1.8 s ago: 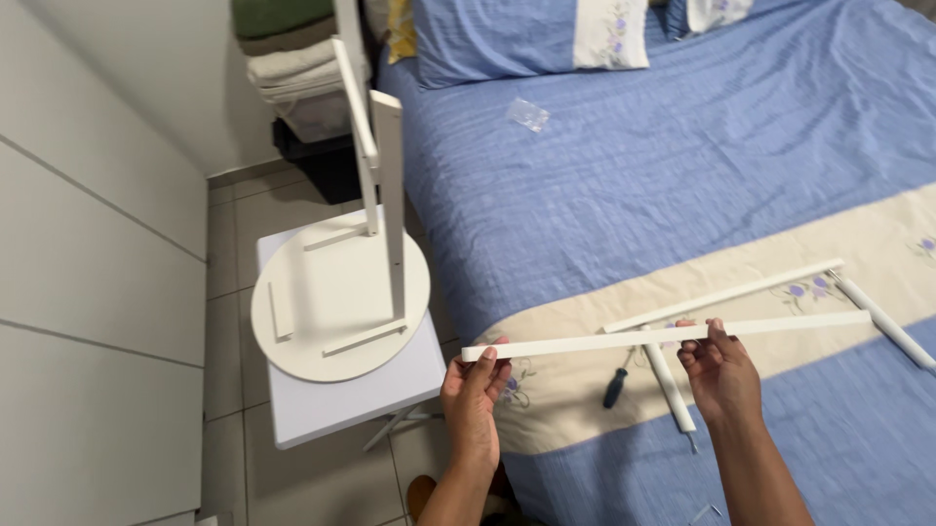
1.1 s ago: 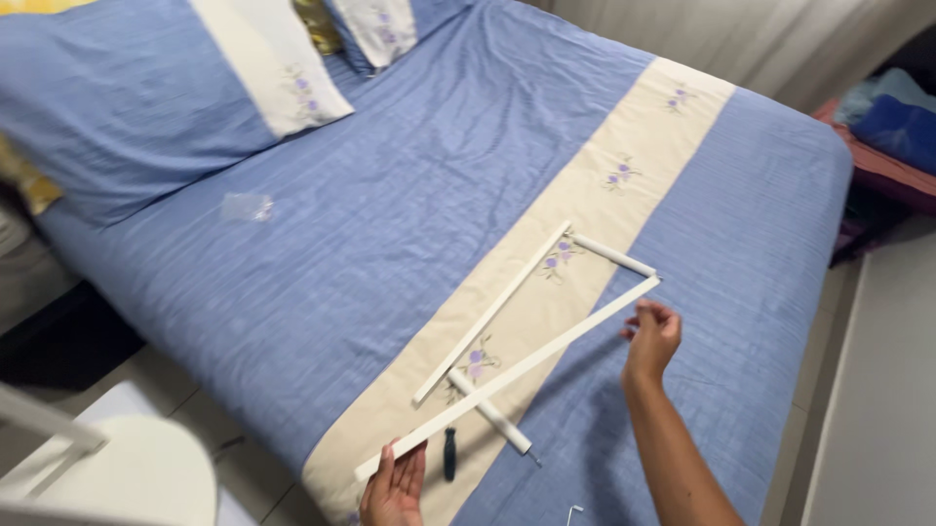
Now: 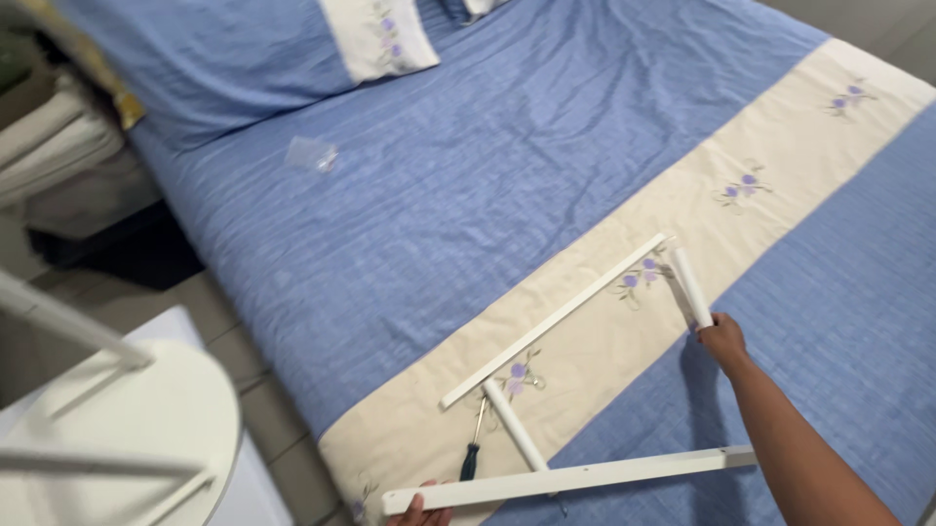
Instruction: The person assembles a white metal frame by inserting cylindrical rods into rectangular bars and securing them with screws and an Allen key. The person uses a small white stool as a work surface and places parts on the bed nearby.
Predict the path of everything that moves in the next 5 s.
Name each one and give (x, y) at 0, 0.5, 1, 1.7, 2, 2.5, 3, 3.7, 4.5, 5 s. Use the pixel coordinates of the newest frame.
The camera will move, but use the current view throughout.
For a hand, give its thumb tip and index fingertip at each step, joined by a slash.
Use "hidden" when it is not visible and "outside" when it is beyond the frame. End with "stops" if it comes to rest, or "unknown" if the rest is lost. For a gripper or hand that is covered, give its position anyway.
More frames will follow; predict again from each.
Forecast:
long white rectangular bar: (588, 476) (590, 501) stops
short white cylindrical rod: (693, 289) (482, 398) (431, 434) (438, 415) (429, 417) (429, 401) (421, 398) (420, 397) (361, 424) (307, 452)
small metal screw: hidden (424, 489) outside (391, 509) (392, 516) (396, 504) (378, 501) (365, 517) outside outside
left hand: (428, 485)/(442, 476) outside outside/(396, 525) (395, 506)/(402, 508) (396, 520)/outside (395, 506)/outside (377, 504)/outside (367, 523)/outside outside outside
right hand: (691, 320)/(692, 312) (450, 443)/(446, 427) (405, 484)/(401, 466) (411, 455)/(410, 442) (410, 453)/(404, 443) (407, 441)/(405, 430) (400, 424)/(391, 412) (404, 384)/(397, 421) (330, 431)/(330, 474) (279, 462)/(266, 505)

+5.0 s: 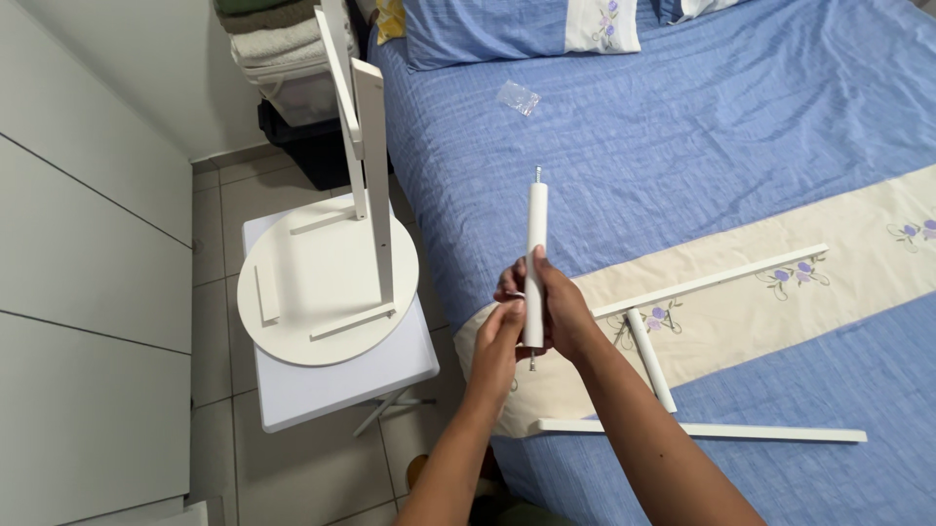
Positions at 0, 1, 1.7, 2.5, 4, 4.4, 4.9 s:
short white cylindrical rod: (537, 264) (404, 328) (293, 324) (252, 339) (242, 330) (242, 335) (289, 326)
small metal screw: (532, 361) (463, 395) (367, 394) (317, 414) (302, 403) (316, 399) (378, 390)
left hand: (513, 306)/(533, 314) (424, 352)/(432, 346) (317, 357)/(325, 341) (268, 371)/(287, 353) (257, 363)/(277, 343) (265, 363)/(277, 349) (317, 350)/(328, 339)
right hand: (545, 246)/(522, 276) (469, 392)/(463, 413) (365, 402)/(365, 410) (324, 409)/(317, 435) (317, 399)/(304, 426) (325, 403)/(316, 422) (379, 403)/(382, 413)

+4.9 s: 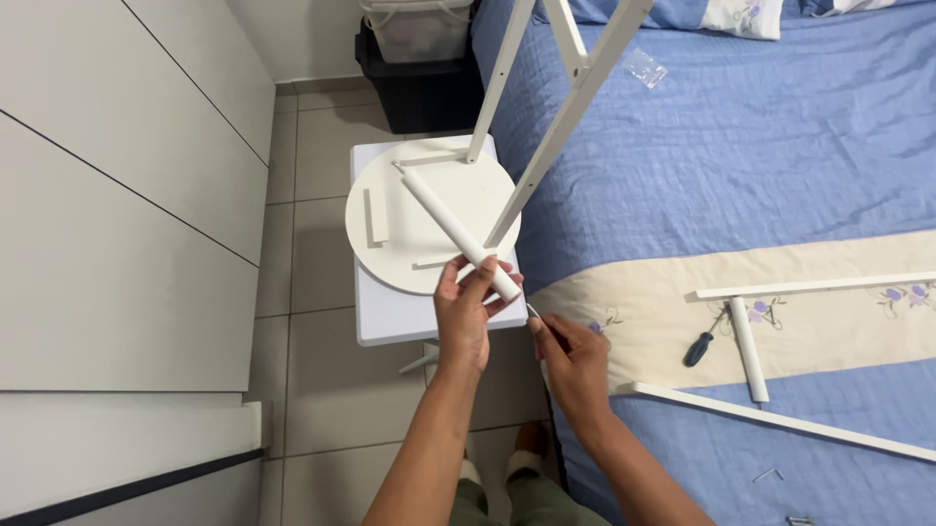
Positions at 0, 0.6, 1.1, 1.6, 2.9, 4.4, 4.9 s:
long white rectangular bar: (784, 422) (784, 422) (784, 422) (782, 409) (788, 414) (757, 412) (733, 373)
short white cylindrical rod: (461, 235) (631, 317) (672, 314) (676, 302) (652, 321) (609, 328) (555, 322)
small metal screw: (532, 311) (675, 327) hidden hidden hidden (679, 363) (633, 339)
left hand: (491, 260)/(487, 255) (649, 343)/(634, 336) (655, 348)/(653, 346) (632, 383)/(626, 366) (649, 379)/(644, 385) (618, 377)/(614, 383) (571, 372)/(569, 380)
right hand: (535, 323)/(531, 334) (671, 328)/(657, 328) (678, 304)/(658, 304) (673, 298)/(657, 297) (649, 319)/(633, 326) (681, 369)/(684, 374) (638, 347)/(642, 348)

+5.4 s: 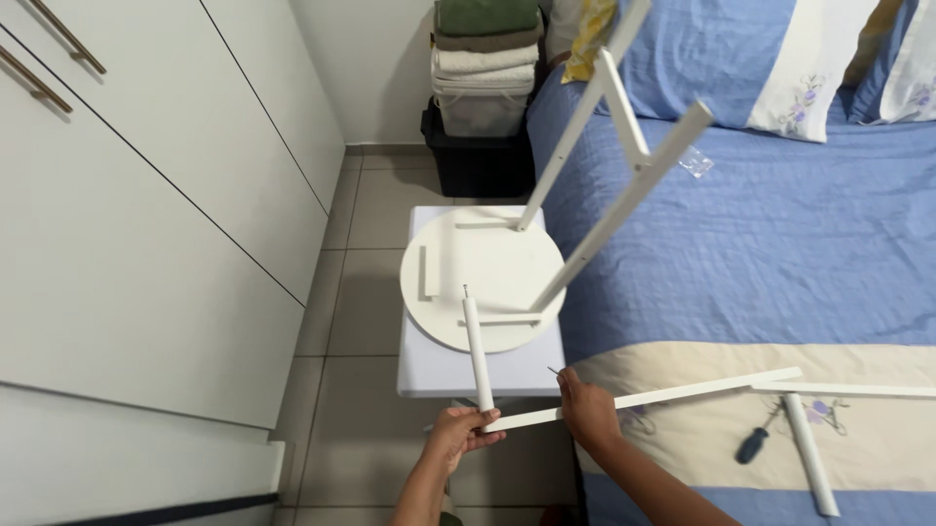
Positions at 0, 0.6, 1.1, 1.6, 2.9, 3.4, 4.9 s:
long white rectangular bar: (646, 397) (583, 366) (591, 361) (583, 358) (572, 342) (591, 340) (643, 324)
short white cylindrical rod: (478, 358) (452, 327) (460, 333) (453, 325) (455, 308) (469, 296) (527, 238)
small metal screw: (554, 371) (518, 343) (523, 345) (457, 326) hidden hidden (527, 239)
left hand: (496, 411)/(495, 417) (466, 368)/(465, 376) (475, 369)/(475, 377) (466, 365)/(468, 372) (467, 355)/(452, 347) (486, 344)/(480, 343) (556, 301)/(551, 275)
right hand: (561, 380)/(565, 380) (523, 349)/(527, 348) (529, 349)/(532, 351) (459, 329)/(454, 341) (454, 314)/(448, 324) (469, 291)/(461, 301) (534, 247)/(525, 257)

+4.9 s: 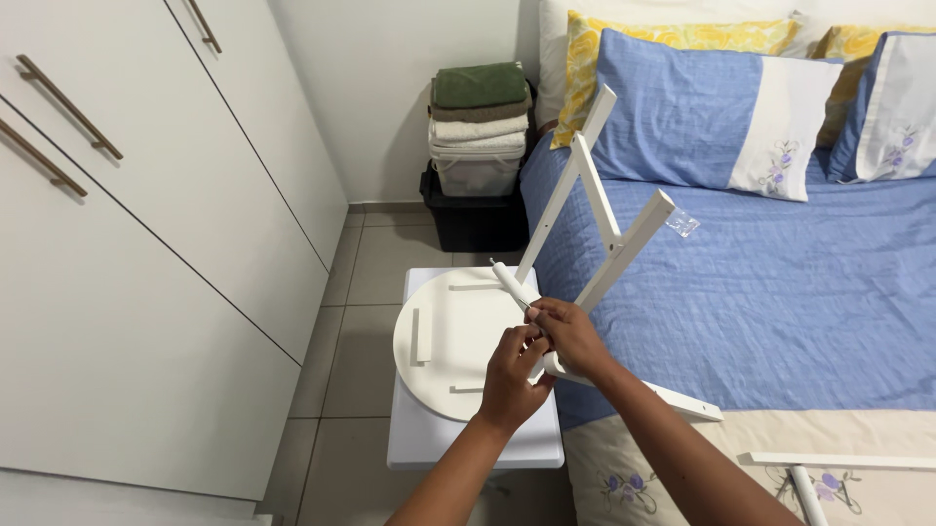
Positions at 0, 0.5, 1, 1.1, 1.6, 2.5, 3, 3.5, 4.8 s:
long white rectangular bar: (643, 392) (653, 382) (657, 375) (656, 372) (657, 371) (599, 367) (569, 349) (564, 368) (568, 366)
short white cylindrical rod: (525, 304) (529, 294) (546, 288) (540, 285) (560, 341) (470, 376) (429, 368) (440, 374) (437, 371)
small metal screw: (525, 304) (536, 292) (563, 267) (567, 262) (569, 261) (506, 317) (477, 309) (494, 321) (488, 353)
left hand: (555, 368)/(549, 344) (556, 342)/(566, 323) (567, 326)/(578, 306) (566, 321)/(577, 302) (580, 358)/(569, 327) (528, 373)/(509, 354) (497, 365)/(489, 342) (505, 375)/(503, 357) (509, 374)/(504, 358)
right hand: (532, 312)/(523, 321) (543, 298)/(537, 308) (568, 275)/(560, 286) (571, 269)/(564, 283) (572, 269)/(565, 283) (514, 323)/(513, 333) (485, 316)/(484, 324) (498, 323)/(500, 340) (497, 355)/(494, 351)

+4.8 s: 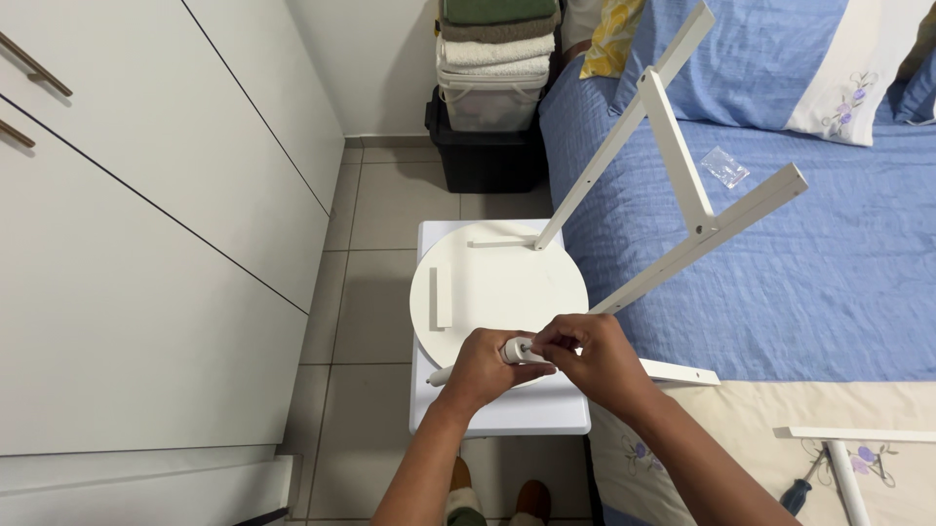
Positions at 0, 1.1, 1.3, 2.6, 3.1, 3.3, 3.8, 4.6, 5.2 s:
short white cylindrical rod: (468, 365) (494, 348) (495, 345) (495, 351) (473, 368) (476, 374) (475, 362) (477, 358) (474, 366)
small metal screw: (529, 348) (543, 329) (540, 325) (542, 327) (540, 323) (550, 319) (552, 315) (535, 324) (544, 326)
left hand: (553, 372)/(545, 351) (553, 348)/(551, 330) (553, 342)/(551, 327) (540, 352)/(536, 325) (541, 342)/(532, 317) (546, 341)/(534, 318) (548, 338)/(536, 327) (551, 327)/(543, 323) (550, 334)/(543, 316)
right hand: (541, 351)/(537, 346) (547, 326)/(547, 324) (543, 327)/(543, 324) (539, 345)/(533, 311) (543, 342)/(540, 304) (552, 335)/(558, 311) (556, 332)/(553, 309) (558, 333)/(547, 311) (552, 340)/(543, 313)

